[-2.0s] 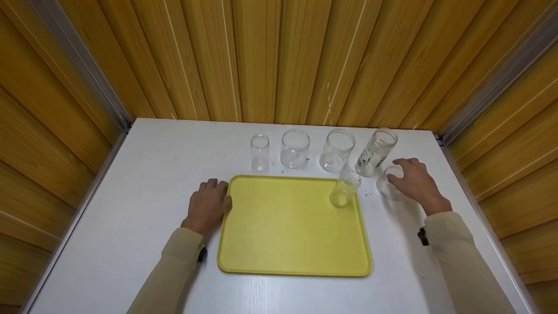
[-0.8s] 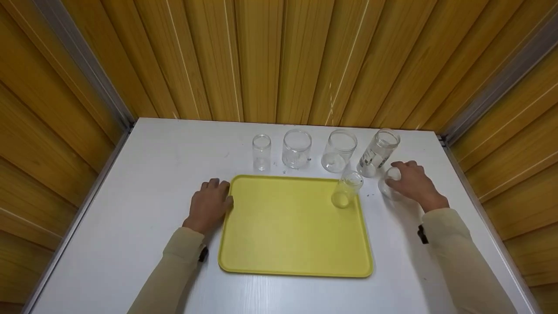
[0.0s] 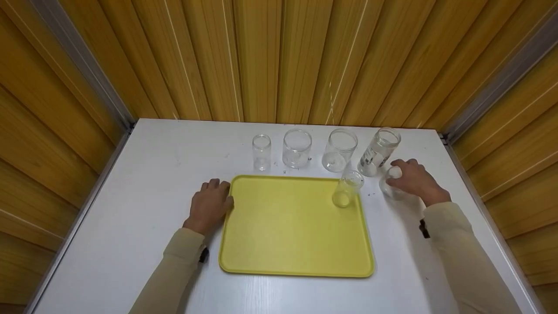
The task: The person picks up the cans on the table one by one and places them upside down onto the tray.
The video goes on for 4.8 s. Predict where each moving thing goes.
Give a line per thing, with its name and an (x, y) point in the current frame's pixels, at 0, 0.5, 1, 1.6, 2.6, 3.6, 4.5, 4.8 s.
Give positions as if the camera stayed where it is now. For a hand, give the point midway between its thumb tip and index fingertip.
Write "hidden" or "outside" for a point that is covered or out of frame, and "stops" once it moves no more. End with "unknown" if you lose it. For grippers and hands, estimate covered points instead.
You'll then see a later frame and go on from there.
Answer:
short wide clear glass jar: (394, 181) (394, 182) (394, 182) (393, 181) (391, 178) (394, 169) (391, 162) (388, 161)
right hand: (394, 175) (393, 176) (395, 176) (396, 173) (397, 167) (400, 159) (401, 153) (398, 152)

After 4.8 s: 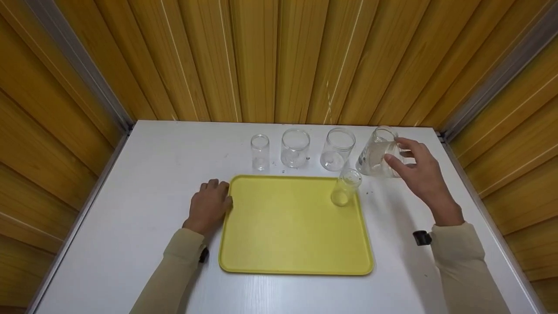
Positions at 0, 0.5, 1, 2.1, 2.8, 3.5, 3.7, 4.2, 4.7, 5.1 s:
short wide clear glass jar: (385, 160) (380, 159) (374, 158) (355, 160) (343, 163) (334, 166) (332, 166) (329, 169) stops
left hand: (232, 194) (233, 194) (233, 194) (232, 194) (233, 194) (233, 194) (233, 194) (233, 194) (233, 193) (232, 180)
right hand: (395, 151) (391, 150) (386, 148) (370, 151) (359, 154) (351, 157) (350, 157) (347, 159) stops

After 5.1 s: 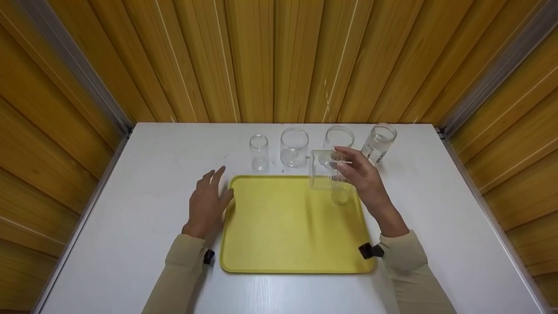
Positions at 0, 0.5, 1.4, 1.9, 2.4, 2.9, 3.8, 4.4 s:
left hand: (231, 181) (252, 170) (291, 167) (304, 170) (310, 170) stops

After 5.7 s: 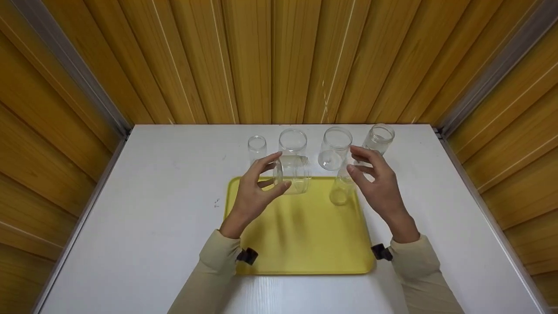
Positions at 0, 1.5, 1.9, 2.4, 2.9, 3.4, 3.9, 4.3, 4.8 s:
short wide clear glass jar: (293, 174) (261, 176) (257, 178) (253, 181) (252, 183) (252, 184) (252, 185) stops
left hand: (290, 170) (266, 172) (263, 174) (261, 175) (261, 178) (259, 178) stops
right hand: (354, 160) (375, 178) (373, 184) (370, 190) (367, 195) (367, 199) (365, 205) stops

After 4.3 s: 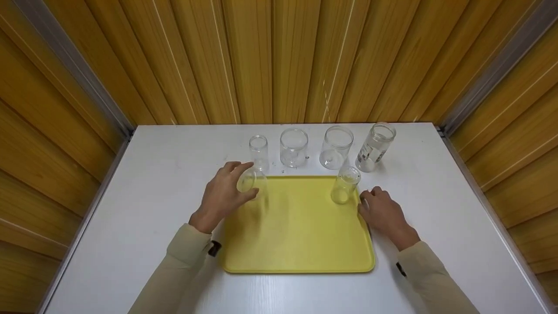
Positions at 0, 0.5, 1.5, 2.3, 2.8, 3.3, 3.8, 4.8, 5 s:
short wide clear glass jar: (252, 185) (251, 187) (247, 193) (246, 197) stops
left hand: (260, 179) (259, 181) (258, 188) (258, 192) stops

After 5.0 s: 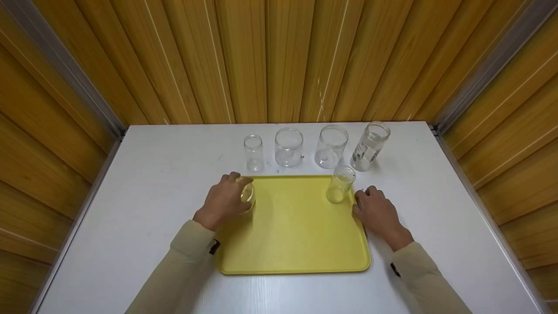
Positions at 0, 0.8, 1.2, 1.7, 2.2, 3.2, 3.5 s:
left hand: (255, 194) (255, 194) (257, 190) (255, 174) (254, 160) (257, 144) (259, 145)

